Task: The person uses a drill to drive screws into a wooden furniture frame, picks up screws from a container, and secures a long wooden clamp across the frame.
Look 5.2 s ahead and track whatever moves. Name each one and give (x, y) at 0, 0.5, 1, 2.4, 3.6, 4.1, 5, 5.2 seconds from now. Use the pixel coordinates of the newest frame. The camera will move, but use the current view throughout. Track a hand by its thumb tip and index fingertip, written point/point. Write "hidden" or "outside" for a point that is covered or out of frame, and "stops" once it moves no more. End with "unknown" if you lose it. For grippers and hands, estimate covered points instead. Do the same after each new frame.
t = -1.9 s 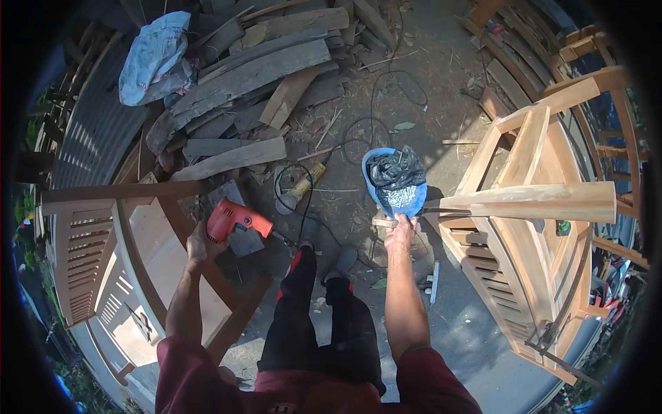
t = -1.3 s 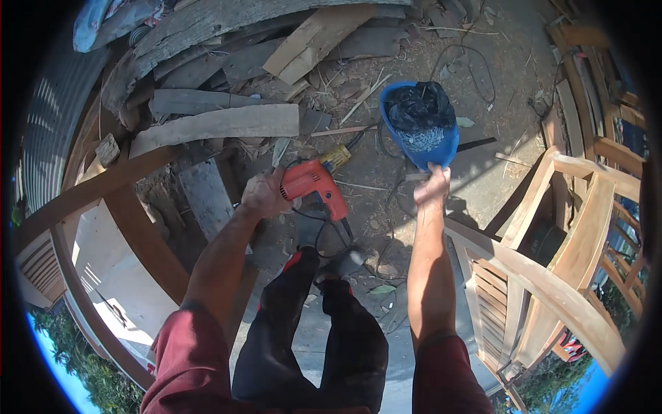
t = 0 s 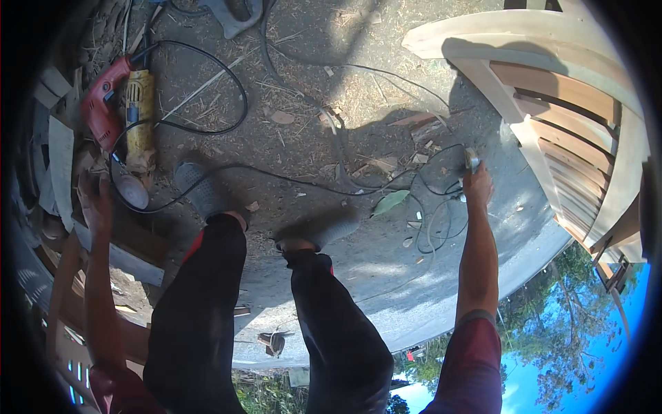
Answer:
white power strip: (471, 171) (173, 9) (231, 76) stops
claw hammer: hidden hidden hidden (626, 259) (619, 220) (625, 223) (570, 280) (591, 271)
left hand: (102, 177)/(84, 168) (158, 330)/(151, 317) (156, 324)/(148, 308) (635, 255)/(637, 240) (603, 312)/(604, 305) (595, 322)/(596, 314) unknown

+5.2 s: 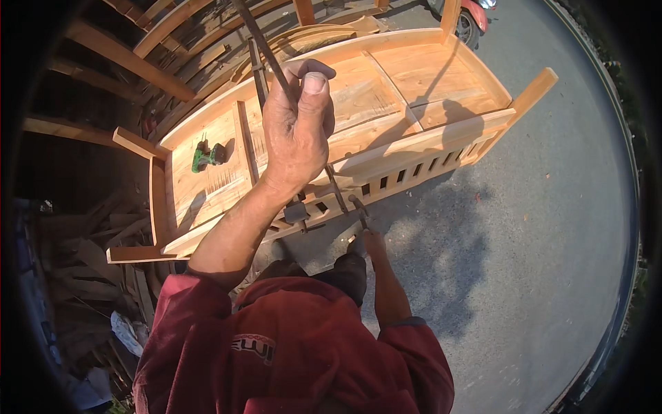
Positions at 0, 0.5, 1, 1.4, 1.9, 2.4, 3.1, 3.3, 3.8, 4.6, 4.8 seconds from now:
claw hammer: (362, 216) (389, 221) (349, 218) (401, 260) (359, 308) (249, 288) (193, 280) (184, 278) (162, 275) (135, 269) (138, 286)
long thin bar clamp: (284, 88) (295, 73) (327, 117) (204, 231) (129, 362) (94, 356) (60, 277) (62, 269) (72, 264) (93, 247) (93, 247)
left hand: (316, 71)/(332, 73) (272, 66)/(311, 72) (300, 128)/(330, 127) (229, 270)/(292, 231) (142, 368)/(152, 354) (87, 354)/(88, 339) (57, 280)/(63, 275) (64, 269)/(71, 265) (76, 262)/(83, 259) (85, 278)/(88, 281) (95, 262)/(97, 265)
right hand: (366, 235)/(369, 238) (383, 234)/(386, 237) (356, 236)/(356, 234) (400, 264)/(402, 265) (367, 302)/(373, 302) (274, 289)/(281, 292) (186, 245)/(192, 246) (163, 232)/(168, 234) (129, 211)/(133, 212) (151, 292)/(150, 297) (154, 307)/(155, 314)

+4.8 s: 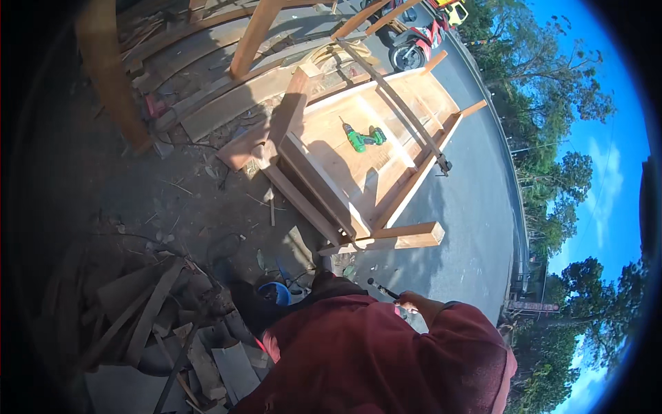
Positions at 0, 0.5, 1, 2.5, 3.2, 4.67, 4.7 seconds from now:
claw hammer: (386, 291) (376, 312) (357, 317) hidden hidden hidden hidden
heavy steel sash clamp: (398, 101) (398, 101) (398, 101) (398, 101) (391, 121) (391, 125) (392, 130)
left hand: (141, 405)/(142, 407) (357, 210)/(345, 200) (423, 217)/(408, 209) (421, 181)/(413, 175) (428, 150)/(418, 146) (411, 133)/(405, 135) (411, 133)/(405, 136)
right hand: (395, 304)/(402, 307) (380, 321)/(383, 326) (354, 332)/(352, 333) (426, 216)/(421, 216) (423, 178)/(420, 178) (425, 182)/(425, 183) (424, 183)/(425, 183)

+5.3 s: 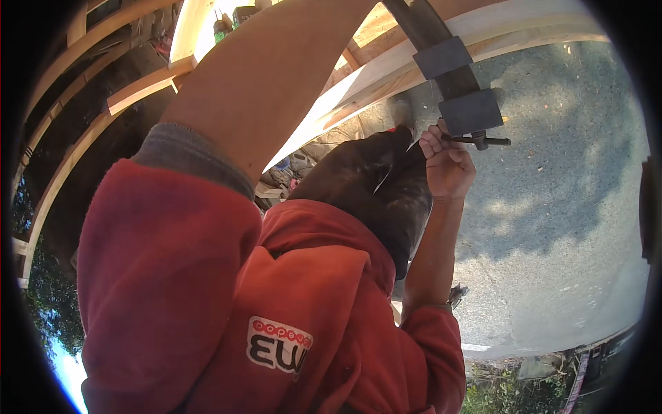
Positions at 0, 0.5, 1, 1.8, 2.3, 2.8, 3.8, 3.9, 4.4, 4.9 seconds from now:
heavy steel sash clamp: (429, 41) (409, 14) outside outside outside outside (400, 333) (419, 327) (395, 351) (374, 343)
left hand: outside outside outside outside outside outside (425, 314)/(410, 293) (437, 322)/(424, 301) (432, 340)/(431, 318) (437, 331)/(443, 321)
right hand: (461, 149)/(445, 125) (508, 109)/(471, 121) (509, 144)/(508, 152) (498, 97)/(497, 91) (501, 128)/(532, 116) (468, 124)/(461, 139) (576, 144)/(526, 95) (544, 174)/(516, 137) (358, 350)/(362, 339) (371, 260)/(377, 257)

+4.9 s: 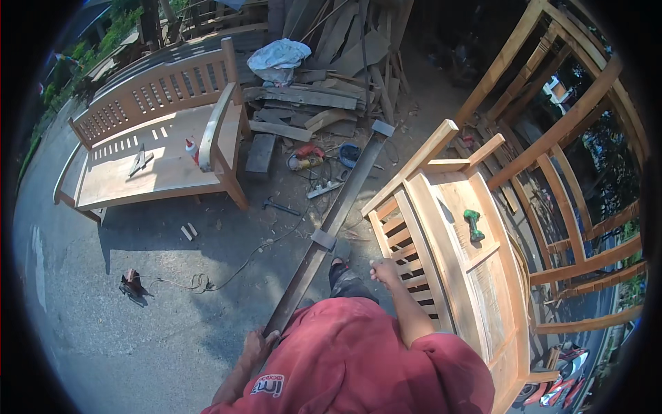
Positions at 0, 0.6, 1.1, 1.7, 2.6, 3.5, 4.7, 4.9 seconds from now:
heavy steel sash clamp: (308, 267) (311, 184) (333, 128) (300, 76) (299, 91) (290, 126) (327, 108) (327, 108)
left hand: (281, 333)/(270, 332) (275, 276)/(267, 284) (278, 197)/(264, 204) (308, 75)/(296, 74) (281, 79)/(280, 78) (254, 122)/(253, 121) (289, 141)/(286, 141) (376, 128)/(377, 125)
right hand: (373, 263)/(373, 268) (369, 168)/(373, 169) (370, 200)/(371, 202) (378, 198)/(377, 199) (293, 213)/(292, 222) (294, 201)/(295, 210) (325, 279)/(332, 278) (320, 291)/(327, 290)

